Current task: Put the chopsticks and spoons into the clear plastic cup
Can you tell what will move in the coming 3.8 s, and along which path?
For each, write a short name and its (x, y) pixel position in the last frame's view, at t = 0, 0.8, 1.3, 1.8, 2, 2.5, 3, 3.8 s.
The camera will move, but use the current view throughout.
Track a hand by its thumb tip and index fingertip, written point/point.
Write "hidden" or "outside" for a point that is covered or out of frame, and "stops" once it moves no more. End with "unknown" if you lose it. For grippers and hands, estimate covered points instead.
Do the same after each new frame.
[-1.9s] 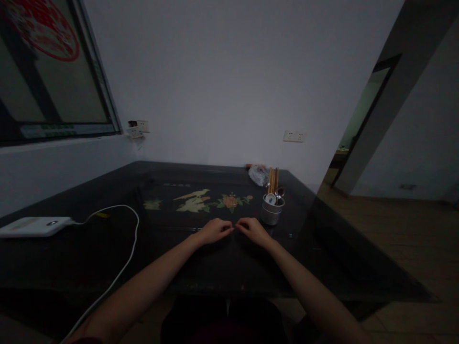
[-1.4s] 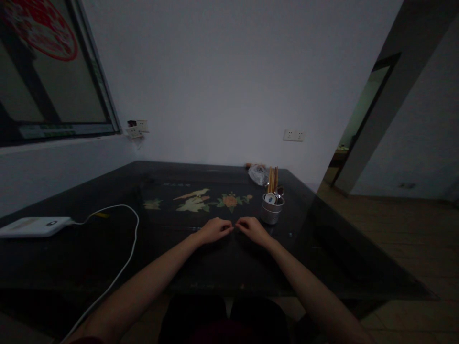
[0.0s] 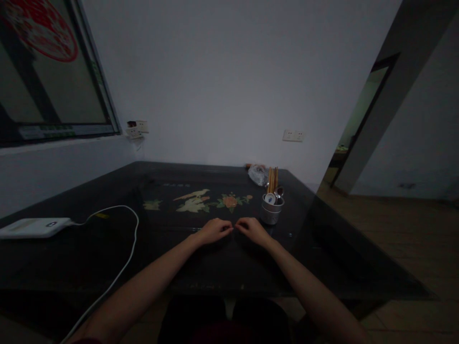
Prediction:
right hand: (236, 226)/(235, 229) (236, 226)/(235, 230) (236, 226)/(235, 229) (236, 226)/(235, 229) (236, 226)/(235, 229) (237, 226)/(235, 229) (237, 226)/(235, 229) (271, 201)/(268, 200)

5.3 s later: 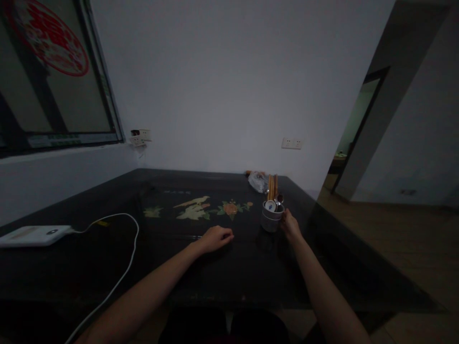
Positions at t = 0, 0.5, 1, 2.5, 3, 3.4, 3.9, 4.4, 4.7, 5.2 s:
clear plastic cup: (271, 218) (267, 218) (259, 221) (233, 227) stops
bunch of wooden chopsticks and metal spoons: (273, 193) (267, 193) (257, 194) (231, 200) (231, 202) (231, 200) (236, 200) (235, 200) stops
white ceramic spoon: (270, 206) (265, 207) (256, 209) (230, 217) (231, 218) stops
left hand: (233, 238)/(232, 242) (232, 237)/(231, 242) (231, 232)/(234, 231) (224, 213)/(228, 213) (228, 207)/(230, 204) (238, 206)/(237, 207) (245, 210)/(244, 206) (244, 207)/(243, 206) (243, 204)/(243, 204) (243, 203)/(242, 204)
right hand: (285, 210)/(277, 210) (277, 208)/(270, 209) (266, 212)/(261, 215) (233, 241)/(234, 214) stops

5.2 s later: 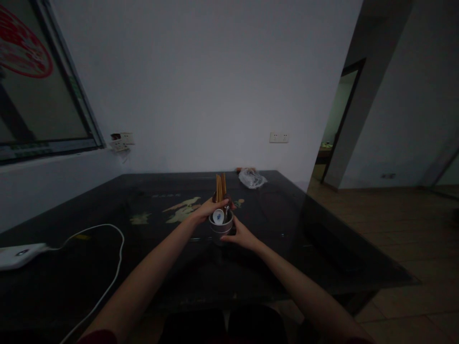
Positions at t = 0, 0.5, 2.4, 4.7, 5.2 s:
bunch of wooden chopsticks and metal spoons: (221, 196) (218, 191) (157, 200) (180, 224) (182, 223)
left hand: (230, 202)/(230, 202) (227, 194)/(228, 196) (165, 199)/(164, 200) (186, 225)/(187, 214) (194, 229)/(194, 214)

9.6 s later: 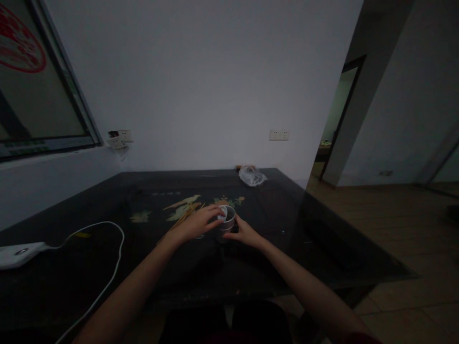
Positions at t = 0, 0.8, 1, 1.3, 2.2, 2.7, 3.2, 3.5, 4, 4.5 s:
white ceramic spoon: (222, 213) (223, 215) (223, 214) (223, 213) (207, 192) (173, 218) stops
left hand: (222, 220)/(226, 218) (227, 212)/(231, 210) (222, 209)/(226, 206) (222, 208)/(222, 205) (199, 182)/(197, 183) (172, 210)/(176, 208) unknown

